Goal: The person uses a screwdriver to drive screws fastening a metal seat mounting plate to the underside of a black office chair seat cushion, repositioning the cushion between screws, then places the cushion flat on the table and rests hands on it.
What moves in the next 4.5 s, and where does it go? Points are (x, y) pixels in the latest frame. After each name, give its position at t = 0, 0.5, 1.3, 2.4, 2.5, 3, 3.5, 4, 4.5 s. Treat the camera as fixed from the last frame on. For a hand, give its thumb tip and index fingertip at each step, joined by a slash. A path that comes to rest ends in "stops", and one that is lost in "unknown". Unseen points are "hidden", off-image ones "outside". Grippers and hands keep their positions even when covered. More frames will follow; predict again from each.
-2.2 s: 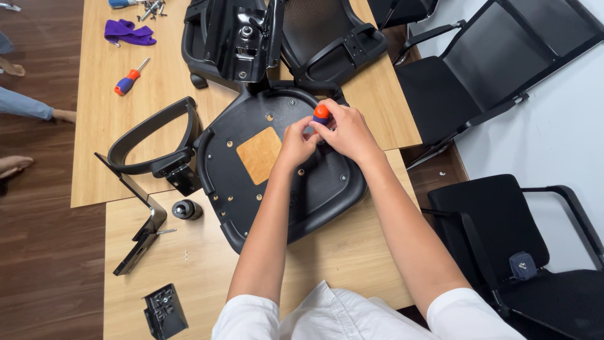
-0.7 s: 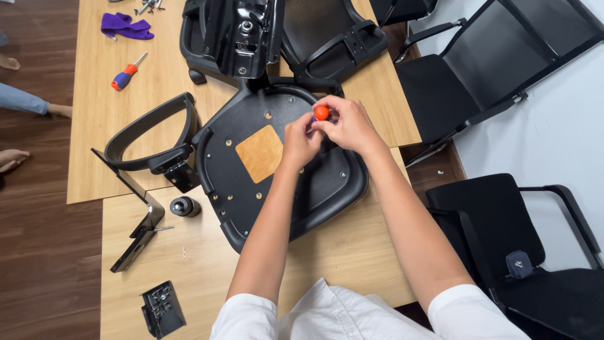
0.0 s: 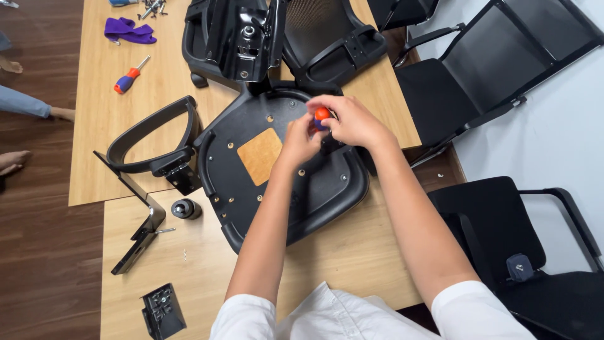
left hand: (326, 132)/(322, 115) (322, 133)/(322, 118) (323, 118)/(316, 114) (322, 129)/(316, 112) (323, 129)/(319, 112) (327, 132)/(323, 114) (328, 135)/(327, 121) (319, 153)/(325, 137) (325, 148)/(317, 142)
right hand: (323, 123)/(311, 108) (324, 127)/(303, 108) (308, 117)/(319, 104) (316, 124)/(304, 109) (323, 121)/(304, 108) (321, 125)/(313, 102) (331, 128)/(319, 107) (334, 127)/(324, 104) (326, 126)/(324, 103)

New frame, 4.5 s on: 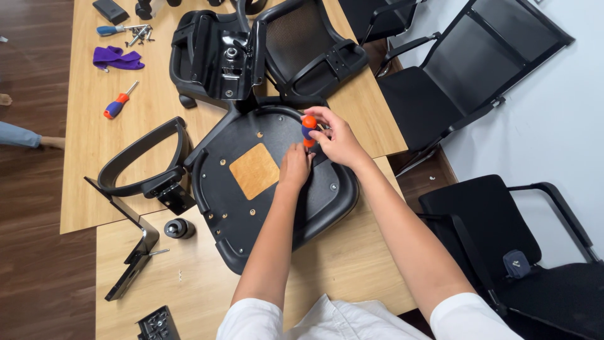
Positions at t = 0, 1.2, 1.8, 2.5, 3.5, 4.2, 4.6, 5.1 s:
orange and blue screwdriver: (309, 133) (333, 131) (332, 133) (328, 128) (329, 124) (330, 124) (328, 131) (330, 130)
left hand: (313, 156)/(305, 150) (331, 147)/(335, 140) (331, 149)/(332, 131) (335, 135)/(324, 125) (334, 133)/(327, 123) (334, 133)/(329, 119) (335, 135)/(327, 125) (333, 142)/(331, 123)
right hand: (310, 135)/(307, 112) (340, 132)/(329, 113) (325, 137)/(327, 115) (328, 137)/(327, 115) (324, 135)/(331, 118) (327, 130)/(332, 116) (325, 141)/(322, 117) (327, 127)/(327, 115)

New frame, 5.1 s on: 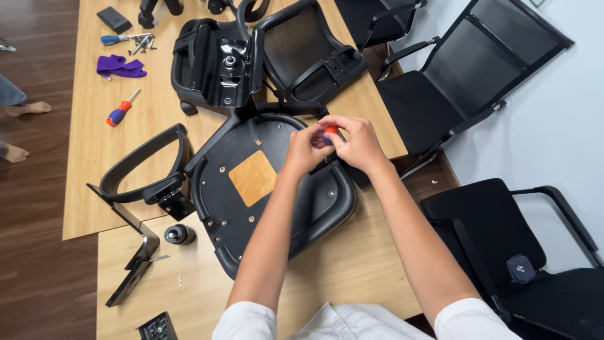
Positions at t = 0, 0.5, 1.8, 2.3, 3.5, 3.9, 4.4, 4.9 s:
orange and blue screwdriver: (329, 136) (331, 138) (329, 150) (327, 151) (332, 146) (325, 141) (337, 137) (329, 138)
left hand: (332, 148)/(330, 129) (334, 145)/(333, 119) (338, 136)/(332, 126) (339, 143)/(323, 131) (330, 153)/(338, 138) (335, 143)/(318, 140) (358, 135)/(353, 124) (338, 148)/(336, 126)
right hand: (325, 133)/(325, 121) (323, 144)/(333, 124) (331, 181)/(346, 167) stops

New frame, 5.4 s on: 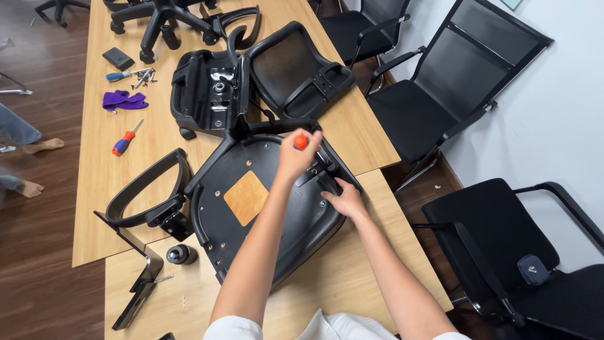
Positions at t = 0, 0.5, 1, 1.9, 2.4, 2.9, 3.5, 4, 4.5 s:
orange and blue screwdriver: (300, 144) (294, 174) (299, 175) (279, 180) (281, 179) (279, 179) (276, 181) (276, 176) (280, 179)
left hand: (321, 134)/(315, 143) (307, 176)/(309, 161) (314, 176)/(311, 168) (293, 179)/(293, 173) (296, 177)/(292, 167) (295, 173)/(287, 168) (289, 181)/(291, 172) (288, 179)/(291, 175) (292, 176)/(290, 169)

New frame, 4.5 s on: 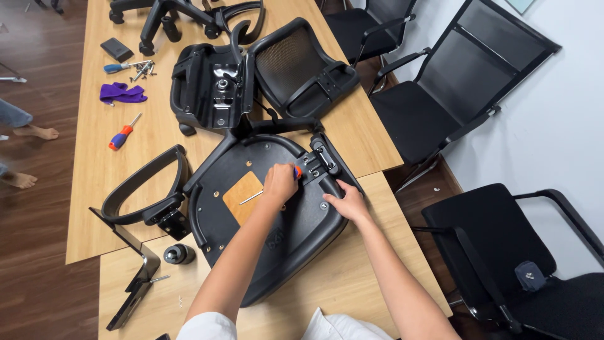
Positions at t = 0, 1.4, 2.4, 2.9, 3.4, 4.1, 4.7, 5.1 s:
orange and blue screwdriver: (282, 181) (275, 184) (259, 212) (257, 216) (254, 219) (176, 280) (126, 331) (140, 328)
black chair seat cushion: (267, 212) (261, 216) (258, 222) (264, 215) stops
black loop armrest with bracket: (337, 166) (334, 171) (336, 175) (348, 177) (350, 178) (349, 172) stops
left hand: (294, 179)/(293, 172) (285, 188)/(275, 186) (274, 213)/(261, 215) (273, 216)/(261, 219) (270, 218)/(258, 223) (195, 281)/(189, 283) outside/(133, 333) (142, 334)/(137, 327)
right hand: (324, 197)/(337, 180) (323, 202)/(330, 189) (326, 213)/(333, 200) (333, 219)/(330, 206) (334, 200)/(333, 201) (220, 271)/(216, 252) (150, 334)/(146, 328) (163, 320)/(162, 318)

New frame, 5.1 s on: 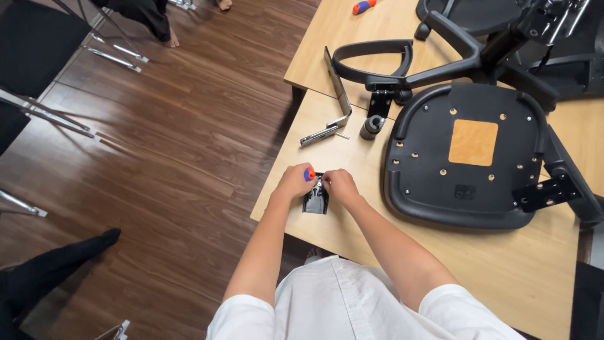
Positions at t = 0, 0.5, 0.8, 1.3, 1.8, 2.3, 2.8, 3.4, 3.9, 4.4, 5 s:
orange and blue screwdriver: (308, 175) (307, 174) (310, 174) (306, 149) (333, 158) (317, 161) stops
black chair seat cushion: (468, 155) (468, 155) (468, 155) (468, 155) (468, 155) (468, 155) (443, 168) (451, 177) (447, 179) (452, 180) (478, 187)
black loop armrest with bracket: (568, 181) (568, 181) (568, 181) (568, 181) (568, 181) (568, 181) (563, 185) (583, 145) (544, 141) stops
left hand: (315, 180)/(312, 173) (317, 182)/(310, 177) (322, 182)/(313, 177) (314, 152)/(306, 148) (337, 165)/(337, 153) (375, 149)/(365, 150) (382, 156)/(364, 155) (377, 167)/(368, 176) (374, 168)/(365, 178) (400, 173)/(387, 176) (399, 193)/(386, 165)
right hand: (326, 182)/(324, 180) (317, 186)/(317, 177) (318, 185)/(319, 176) (347, 175)/(346, 170) (375, 178)/(374, 174) (528, 182)/(537, 186) (523, 189)/(545, 178) (561, 110)/(585, 119) (503, 124)/(521, 119) (507, 125)/(514, 122) (576, 211)/(600, 177)

